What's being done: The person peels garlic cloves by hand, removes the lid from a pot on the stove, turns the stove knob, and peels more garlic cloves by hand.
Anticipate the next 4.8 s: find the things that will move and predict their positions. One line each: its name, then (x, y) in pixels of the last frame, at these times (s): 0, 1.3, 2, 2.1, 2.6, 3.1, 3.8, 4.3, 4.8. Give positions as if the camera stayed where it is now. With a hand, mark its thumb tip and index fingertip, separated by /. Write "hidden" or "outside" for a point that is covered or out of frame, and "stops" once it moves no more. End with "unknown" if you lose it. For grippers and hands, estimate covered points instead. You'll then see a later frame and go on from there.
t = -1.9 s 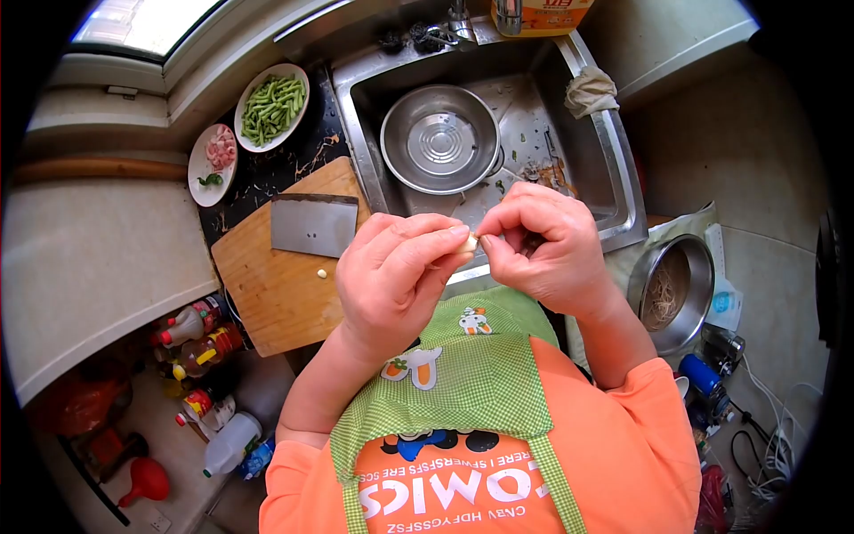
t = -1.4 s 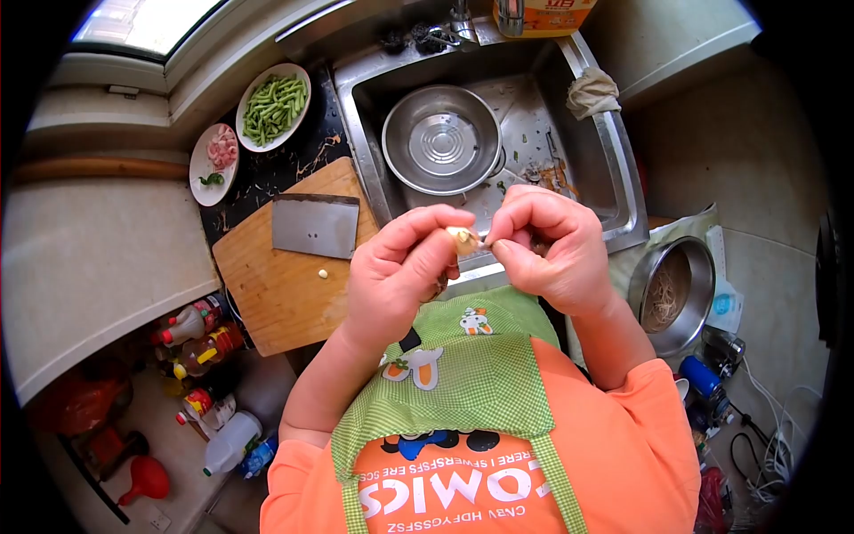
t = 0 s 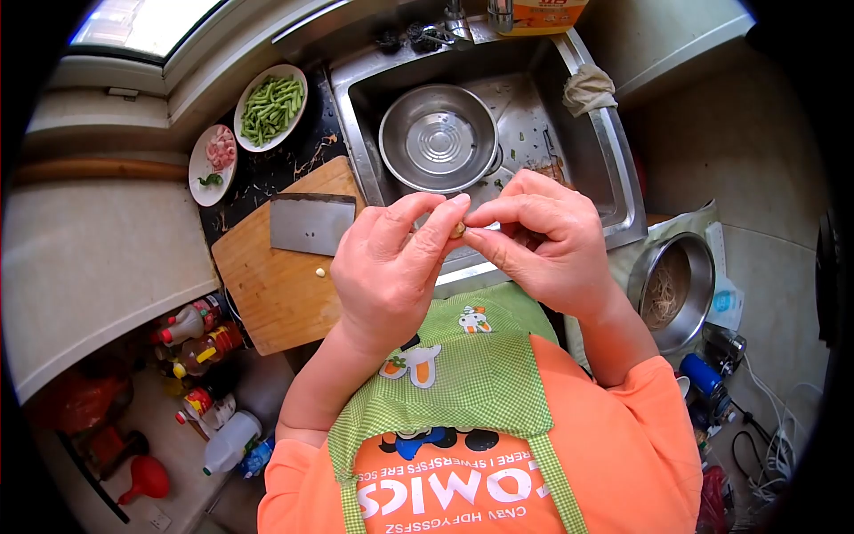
garlic clove: (456, 230) (446, 234) (465, 251) (467, 251) (463, 244) (461, 251) (481, 260) (467, 236) (459, 235)
partial garlic bulb: hidden (410, 263) (435, 309) (438, 307) (432, 302) (438, 295) (428, 267) (418, 257) (411, 248)
left hand: (452, 235)/(463, 200) (445, 258)/(445, 208) (448, 273)/(461, 222) (451, 266)/(459, 212) (449, 251)/(461, 210) (445, 259)/(459, 218) (473, 278)/(470, 240) (466, 261)/(460, 246) (463, 255)/(447, 213)
right hand: (474, 239)/(478, 220) (475, 236)/(478, 214) (495, 261)/(500, 249) (496, 260)/(503, 251) (510, 271)/(516, 266) (503, 261)/(512, 231) (515, 243)/(518, 234) (512, 206)/(526, 192) (485, 245)/(481, 220)

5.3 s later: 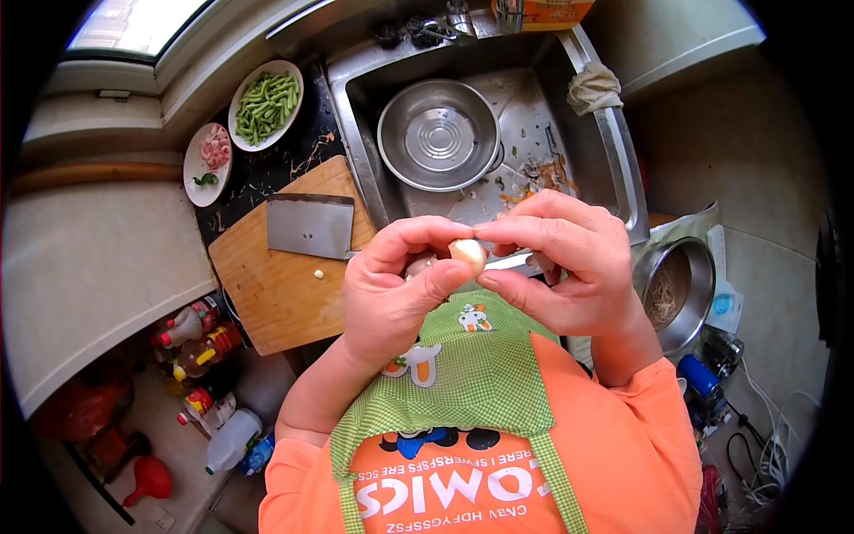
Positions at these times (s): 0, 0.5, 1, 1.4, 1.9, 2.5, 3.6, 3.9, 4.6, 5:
garlic clove: (467, 256) (463, 252) (465, 271) (473, 276) (479, 281) (468, 268) (460, 255) (449, 254) (328, 282) (337, 277)
partial garlic bulb: (422, 270) (435, 302) (436, 310) (442, 314) (448, 320) (442, 307) (421, 282) (412, 287) (341, 295) (324, 297)
left hand: (460, 271)/(455, 221) (456, 249)/(461, 234) (458, 257)/(462, 245) (461, 261)/(466, 252) (469, 268)/(476, 261) (454, 263)/(458, 240) (461, 280)/(458, 231) (442, 277)/(445, 226) (333, 286)/(324, 276) (344, 284)/(334, 270)
right hand: (495, 269)/(496, 233) (490, 264)/(488, 245) (492, 268)/(491, 253) (498, 271)/(501, 260) (504, 281)/(503, 267) (509, 274)/(497, 257) (482, 264)/(491, 236) (512, 230)/(514, 229) (467, 196)/(466, 187) (475, 185)/(468, 184)

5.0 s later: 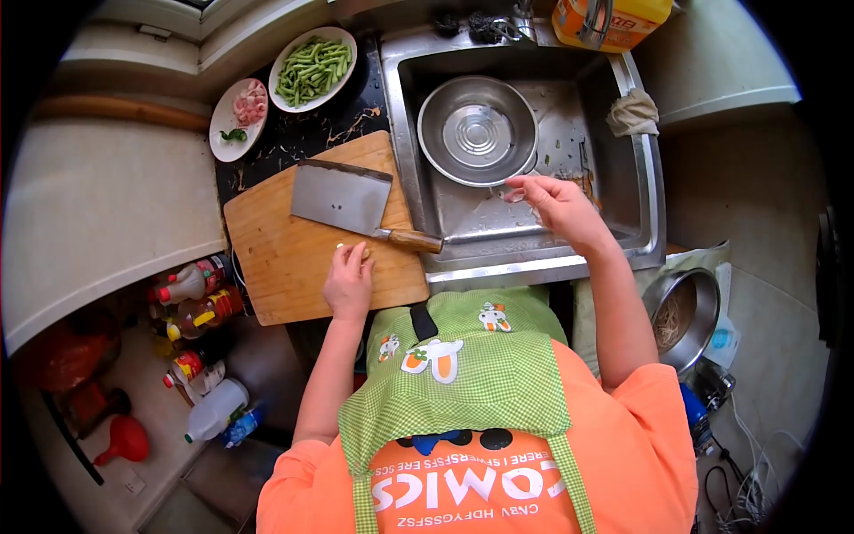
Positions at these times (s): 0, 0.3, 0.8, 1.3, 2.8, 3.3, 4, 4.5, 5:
partial garlic bulb: (353, 269) (336, 270) (478, 226) (527, 243) hidden (536, 234) (516, 249) (522, 255) (528, 248)
garlic clove: hidden hidden hidden hidden (559, 236) (563, 233) (550, 208) (568, 231) (570, 236)
left hand: (368, 261)/(361, 246) (317, 245)/(331, 241) (496, 261)/(483, 191) (541, 277)/(547, 211) (538, 244)/(572, 221) (535, 246)/(570, 227) (538, 222)/(555, 196) (560, 246)/(577, 209) (559, 254)/(565, 215)
right hand: (527, 182)/(517, 181) (540, 192)/(531, 178) (528, 212)/(547, 180) (528, 236)/(546, 218) (576, 249)/(564, 233) (572, 245)/(573, 247) (584, 252)/(584, 249) (590, 239)/(586, 229) (592, 238)/(596, 235)

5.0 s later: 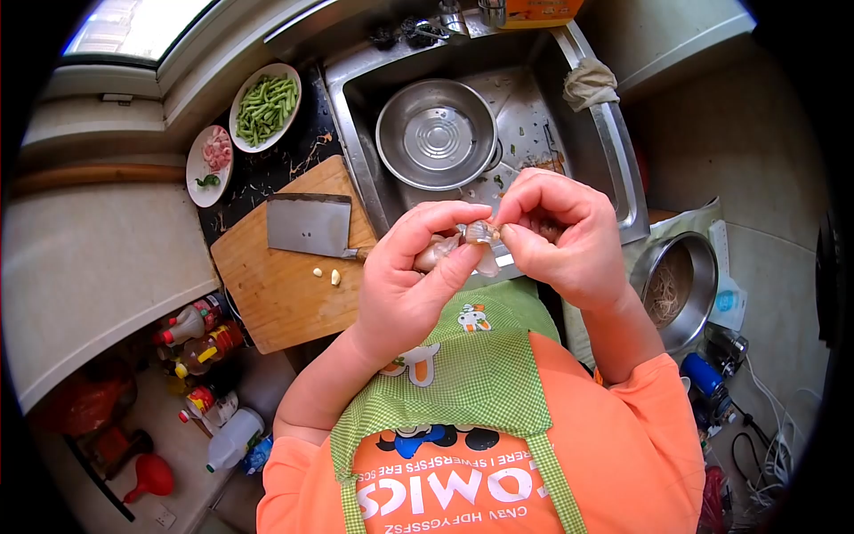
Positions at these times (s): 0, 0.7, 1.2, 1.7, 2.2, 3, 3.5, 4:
partial garlic bulb: (436, 254) hidden hidden (423, 251) (401, 248) (421, 277) (424, 266) (401, 257)
garlic clove: (479, 234) (468, 234) (473, 242) (464, 240) (446, 224) (464, 234) (470, 252) (441, 233)
left hand: (472, 254)/(473, 212) (456, 239)/(471, 208) (463, 254)/(479, 215) (464, 260)/(465, 215) (449, 249)/(426, 208) (440, 226)/(465, 196) (462, 266)/(466, 226) (446, 257)/(440, 208)
right hand: (504, 231)/(507, 227) (495, 240)/(494, 229) (498, 244)/(501, 243) (502, 242)/(505, 242) (470, 240)/(476, 218) (498, 246)/(499, 244) (505, 270)/(505, 266) (525, 227)/(530, 225)

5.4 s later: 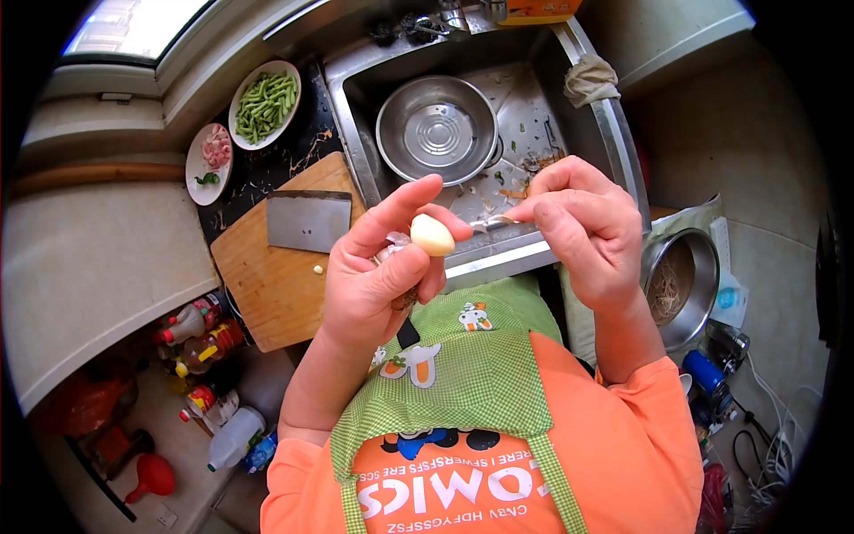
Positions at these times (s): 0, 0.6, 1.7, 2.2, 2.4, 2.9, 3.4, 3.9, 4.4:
partial garlic bulb: (398, 267) (395, 255) (377, 271) (378, 243) (382, 245) (393, 233) (388, 254) hidden hidden
garlic clove: (431, 235) (442, 234) (449, 270) hidden hidden hidden (476, 286) (504, 234) (515, 233)
garlic clove: hidden hidden hidden hidden hidden (424, 235) (432, 236) (445, 237) (441, 233)
left hand: (419, 251)/(437, 203) (447, 257)/(430, 216) (416, 273)/(389, 246) (381, 260)/(368, 207) (395, 268)/(376, 213) (414, 257)/(384, 198) (438, 259)/(420, 201) (432, 237)/(444, 206) (428, 247)/(462, 226)
right hand: (533, 217)/(525, 213) (492, 164)/(448, 177) (416, 218)/(398, 236) (404, 275)/(413, 243) (412, 273)/(416, 246) (429, 241)/(425, 218) (453, 219)/(423, 217) (456, 251)/(457, 231) (472, 245)/(467, 239)

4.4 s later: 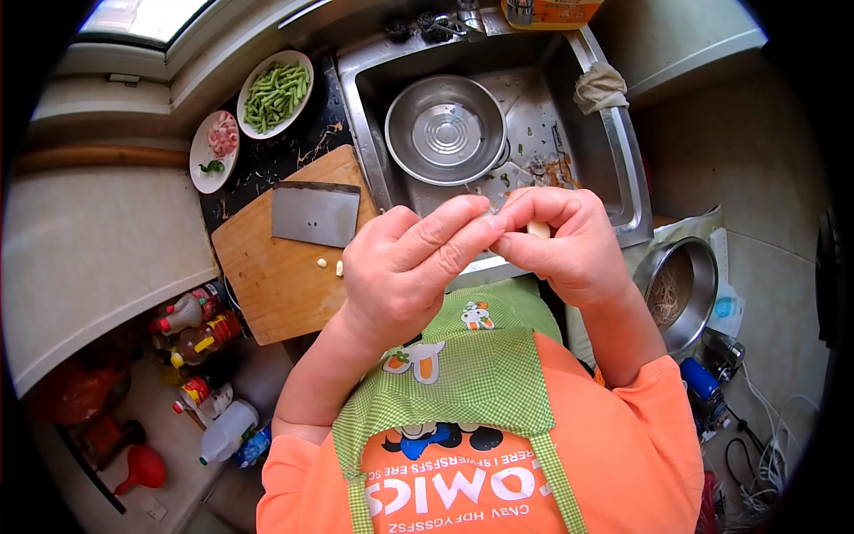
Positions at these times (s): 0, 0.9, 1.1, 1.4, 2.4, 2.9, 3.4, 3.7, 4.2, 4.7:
partial garlic bulb: hidden (413, 243) hidden hidden hidden (425, 265) (410, 254) (411, 257) (412, 262) (412, 267)
garlic clove: (538, 230) (550, 219) (547, 221) (543, 220) (539, 217) (561, 205) (554, 214) (550, 220) (543, 230) (546, 245)
garlic clove: (467, 226) (461, 216) (483, 223) (481, 223) (475, 221) (444, 212) (466, 222) (471, 233) (468, 231) (468, 246)
left hand: (450, 240)/(487, 220) (464, 230)/(462, 191) (467, 229)/(478, 205) (454, 240)/(478, 212) (460, 229)/(475, 193) (424, 216)/(443, 174) (464, 240)/(462, 200) (465, 248)/(467, 211) (457, 247)/(467, 223) (459, 261)/(461, 221)
right hand: (496, 240)/(490, 234) (496, 234)/(506, 223) (501, 228)/(499, 218) (498, 224)/(494, 217) (495, 222)/(497, 215) (518, 216)/(527, 213) (500, 229)/(500, 207) (509, 229)/(508, 223) (488, 244)/(491, 220) (500, 251)/(507, 250)

